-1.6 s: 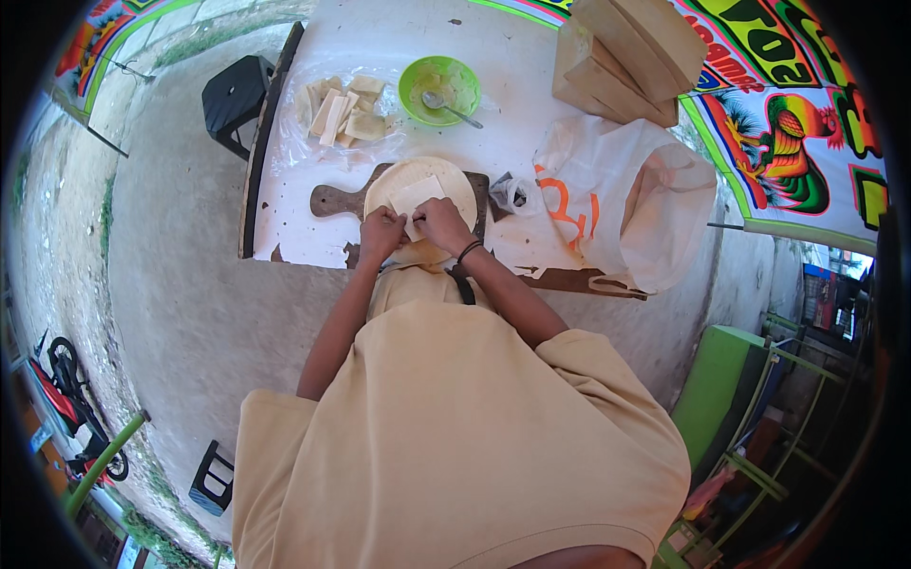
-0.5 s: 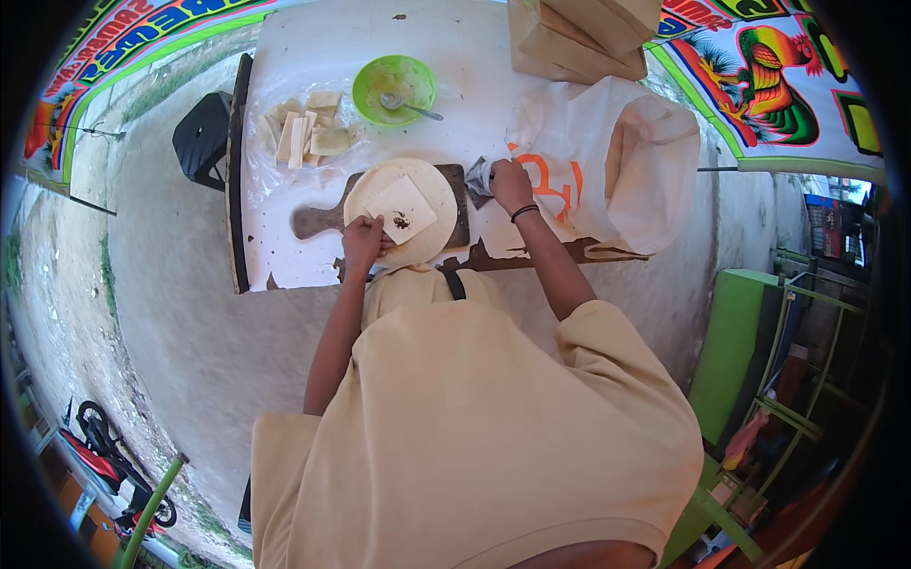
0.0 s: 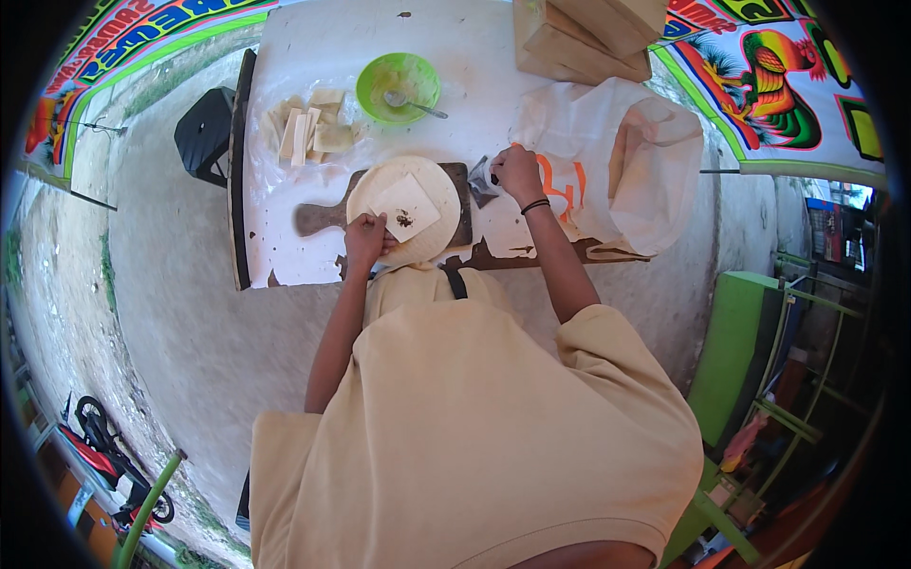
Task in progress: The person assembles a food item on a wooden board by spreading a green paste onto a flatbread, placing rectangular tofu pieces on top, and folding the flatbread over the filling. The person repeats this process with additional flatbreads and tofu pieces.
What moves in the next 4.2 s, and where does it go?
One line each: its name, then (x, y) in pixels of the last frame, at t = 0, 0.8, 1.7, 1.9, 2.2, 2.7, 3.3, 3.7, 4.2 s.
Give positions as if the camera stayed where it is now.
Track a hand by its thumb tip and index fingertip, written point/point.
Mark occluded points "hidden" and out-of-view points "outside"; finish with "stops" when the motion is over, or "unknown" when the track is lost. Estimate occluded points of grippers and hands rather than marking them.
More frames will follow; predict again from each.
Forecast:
right hand: (493, 166)/(496, 167) (416, 213)/(415, 200) (499, 169)/(501, 170) (440, 192)/(437, 193) (416, 207)/(413, 206) (488, 156)/(489, 157) (497, 167)/(499, 168) (419, 207)/(421, 206) (428, 189)/(434, 180)

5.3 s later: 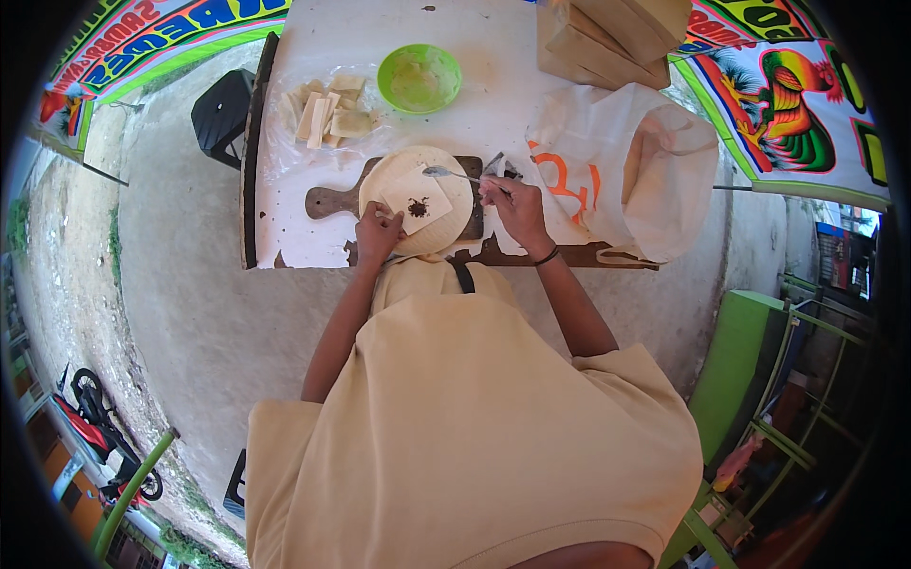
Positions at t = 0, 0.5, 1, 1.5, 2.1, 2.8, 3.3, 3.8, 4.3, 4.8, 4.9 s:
metal spoon: (458, 175) (461, 215) (467, 204) (433, 76) (428, 79) (439, 84) (465, 201) (464, 202) (465, 203) (461, 99) (457, 78)
right hand: (486, 184)/(481, 178) (477, 233)/(477, 222) (483, 204)/(483, 201) (432, 65)/(436, 69) (425, 41)/(433, 51) (481, 62)/(472, 72) (494, 189)/(485, 193) (502, 197)/(497, 197) (504, 194)/(499, 195) (506, 90)/(490, 94) (492, 70)/(478, 72)

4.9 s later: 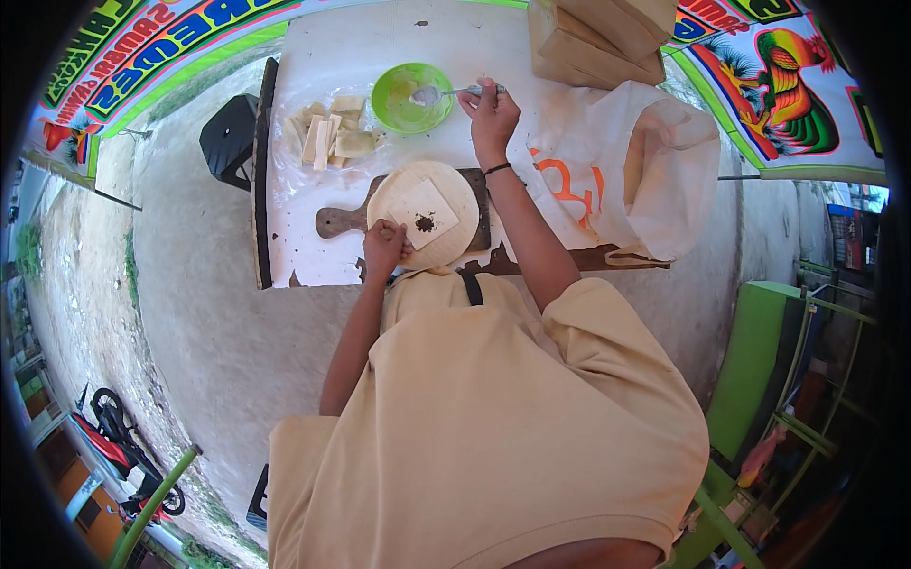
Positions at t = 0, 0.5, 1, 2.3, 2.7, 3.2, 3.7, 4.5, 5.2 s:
green plastic bowl: (413, 100) (413, 100) (414, 100) (434, 221) (400, 193) (372, 184) (369, 177) (359, 179) (353, 183)
metal spoon: (453, 92) (420, 104) (439, 85) (461, 176) (423, 169) (394, 169) (404, 180) (404, 186) (406, 199)
left hand: (405, 225)/(399, 234) (403, 224)/(397, 234) (397, 124)/(384, 122) (432, 286)/(415, 235) (420, 258)/(384, 210) (405, 249)/(361, 208) (403, 238)/(359, 202) (397, 241)/(333, 203) (384, 236)/(329, 211)
right hand: (486, 82)/(473, 84) (438, 87)/(434, 89) (460, 78)/(456, 76) (492, 181)/(490, 168) (468, 193)/(449, 186) (451, 202)/(418, 199) (449, 209)/(416, 203) (438, 185)/(426, 172) (470, 166)/(461, 160)

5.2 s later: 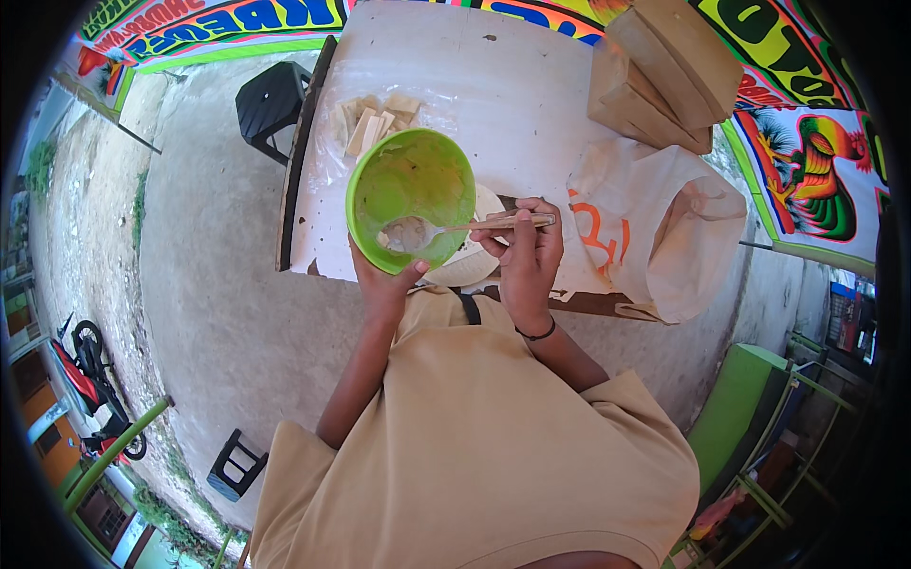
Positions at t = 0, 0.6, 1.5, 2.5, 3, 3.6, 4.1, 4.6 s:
green plastic bowl: (411, 202) (460, 133) (451, 145) stops
metal spoon: (458, 228) (551, 212) (458, 222) (448, 226) (447, 226) (457, 215) (450, 223) (461, 215)
left hand: (426, 256)/(371, 215) (441, 141)/(420, 142) (436, 259)/(422, 227) (439, 261)/(429, 222) stops
right hand: (527, 212)/(519, 202) (608, 230)/(605, 220) (472, 235)/(467, 230) (462, 244)/(455, 234) (462, 242)/(455, 233) (466, 234)/(461, 224) (470, 229)/(469, 223) (478, 221)/(477, 214)

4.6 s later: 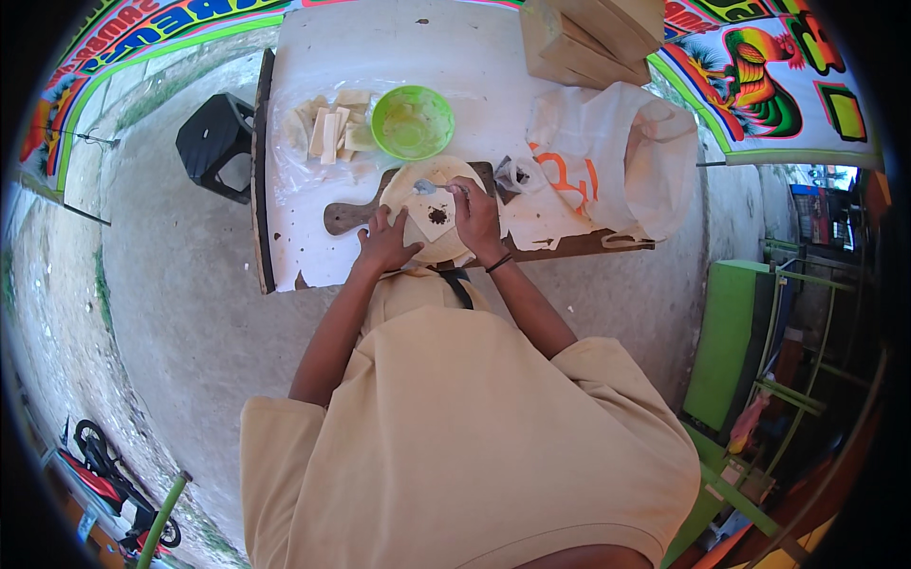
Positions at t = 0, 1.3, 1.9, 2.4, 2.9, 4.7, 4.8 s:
metal spoon: (438, 186) (477, 165) (434, 129) stops
left hand: (421, 249)/(401, 209) (419, 246)/(401, 209) (394, 212)/(389, 197) (396, 211)/(391, 198) (397, 215)/(393, 204) (398, 222)/(386, 214) (397, 222)/(384, 214)
right hand: (456, 189)/(454, 183) (499, 155)/(497, 154) (462, 172)/(461, 158) (438, 182)/(429, 176) (436, 188)/(429, 182) (460, 218)/(455, 190) (461, 221)/(457, 192)

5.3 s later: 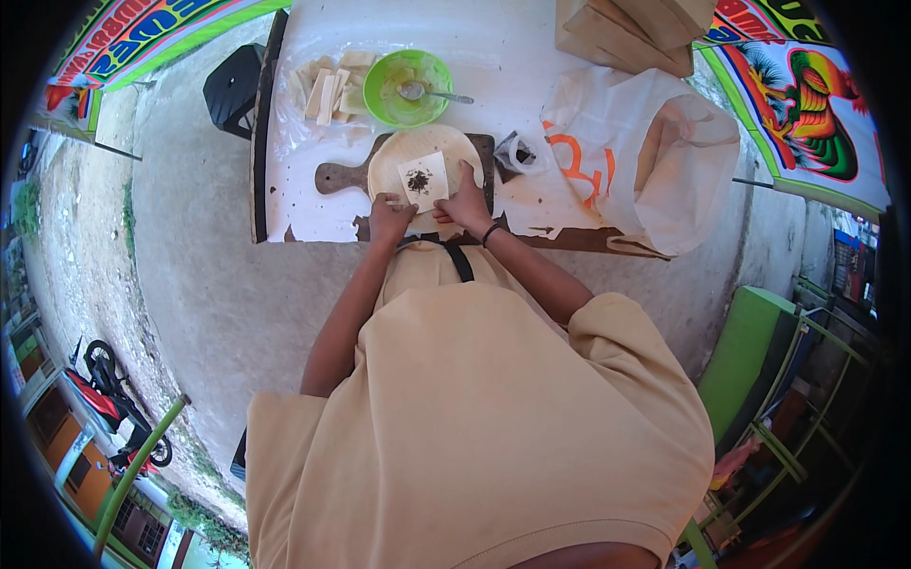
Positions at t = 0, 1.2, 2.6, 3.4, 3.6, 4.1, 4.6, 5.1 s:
left hand: (414, 207)/(397, 198) (405, 166)/(407, 159) (426, 220)/(422, 194) (419, 195)/(414, 192) (419, 190)/(413, 189) (404, 182)/(400, 179) (407, 199)/(413, 174) (423, 220)/(413, 185)
right hand: (439, 203)/(460, 165) (451, 168)/(452, 161) (463, 183)/(461, 180) (456, 163)/(457, 160) (452, 163)/(454, 158) (443, 153)/(446, 152) (444, 160)/(436, 146) (426, 198)/(420, 169)

